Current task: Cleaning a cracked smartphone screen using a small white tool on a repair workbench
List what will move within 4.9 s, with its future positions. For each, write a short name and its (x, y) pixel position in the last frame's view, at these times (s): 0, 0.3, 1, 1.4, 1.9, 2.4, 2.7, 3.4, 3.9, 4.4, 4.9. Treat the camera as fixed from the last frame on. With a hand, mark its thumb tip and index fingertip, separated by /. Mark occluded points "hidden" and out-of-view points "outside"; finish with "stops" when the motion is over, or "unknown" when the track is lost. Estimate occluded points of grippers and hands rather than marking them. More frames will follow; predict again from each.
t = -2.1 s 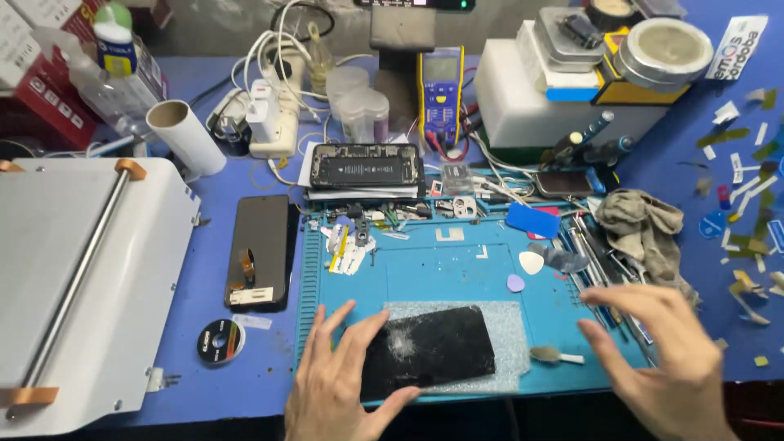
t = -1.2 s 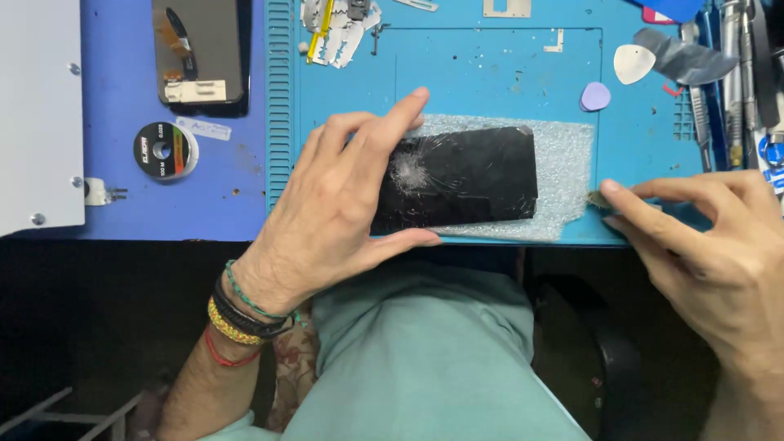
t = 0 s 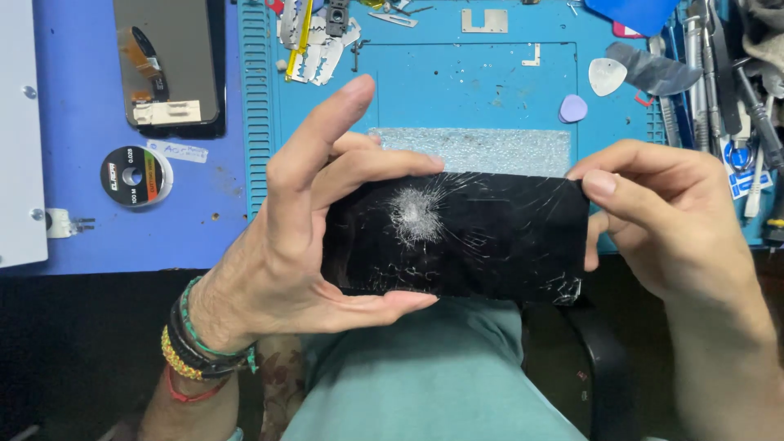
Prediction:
cracked black phone screen: (453, 236) (446, 232) (465, 225) (445, 186) (439, 227) (436, 237) (446, 253) (447, 272) (448, 281) (452, 271) (443, 254)
small white brush: hidden hidden hidden hidden (583, 199) (591, 252) (537, 265) (564, 265) (547, 223) (534, 318) (522, 244)
left hand: (442, 293)/(354, 129) (433, 294)/(335, 130) (439, 306)/(308, 82) (447, 178)/(460, 171) (453, 172)/(469, 143) (456, 196)/(459, 156) (459, 201)/(467, 179) (474, 221)/(481, 170) (479, 226)/(476, 159) (487, 221)/(488, 151) (479, 217)/(469, 154)
right hand: (585, 179)/(569, 183) (588, 170)/(563, 183) (570, 202)/(549, 207) (549, 261)/(543, 250) (608, 209)/(598, 179) (597, 211)/(577, 220) (585, 202)/(564, 205) (606, 220)/(584, 225) (561, 199)/(558, 209) (561, 258)/(548, 265) (535, 224)/(531, 229)

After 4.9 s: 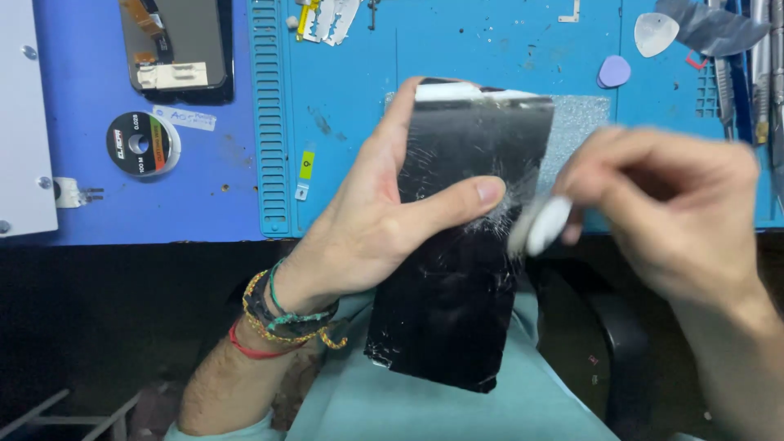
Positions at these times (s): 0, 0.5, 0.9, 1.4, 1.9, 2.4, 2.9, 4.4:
cracked black phone screen: (461, 233) (450, 239) (448, 241) (451, 238) (456, 227) (455, 234) (462, 227) (480, 255)
small white brush: (545, 224) (586, 181) (560, 178) (564, 184) (540, 204) (519, 272) (562, 170) (586, 107)
left hand: (503, 192)/(492, 123) (488, 194)/(474, 114) (487, 200)/(477, 117) (486, 194)/(474, 107) (493, 181)/(482, 101) (490, 178)/(476, 96) (493, 181)/(478, 96) (512, 219)/(517, 138)
right hand: (561, 203)/(556, 209) (601, 136)/(598, 148) (588, 145)/(588, 153) (578, 151)/(580, 158) (564, 176)/(562, 184) (553, 179)/(553, 193) (566, 166)/(562, 187) (603, 95)/(593, 81)

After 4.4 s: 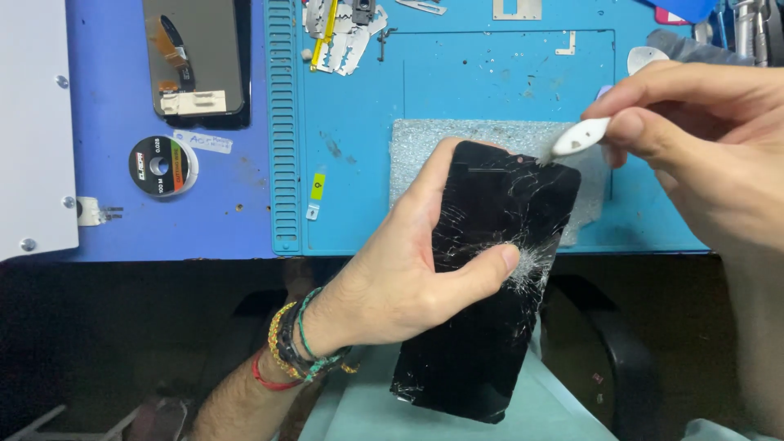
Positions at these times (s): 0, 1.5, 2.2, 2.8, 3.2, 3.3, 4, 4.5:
cracked black phone screen: (486, 279) (480, 302) (538, 160) (448, 202) (434, 165) (427, 155) (441, 183) (439, 180)
small white brush: (584, 136) (562, 156) (762, 133) (662, 159) (598, 205) (585, 211) (546, 174) (568, 241)
left hand: (517, 245)/(520, 168) (512, 275)/(507, 191) (273, 266)/(423, 114) (493, 203)/(503, 142) (494, 191)/(506, 161) (483, 169)/(494, 145) (488, 185)/(476, 179) (487, 191)/(485, 177)
right hand: (600, 126)/(591, 112) (579, 140)/(568, 132) (737, 144)/(739, 112) (713, 183)/(687, 147) (647, 208)/(636, 187) (625, 215)/(612, 195) (583, 171)/(572, 162) (613, 176)/(587, 171)

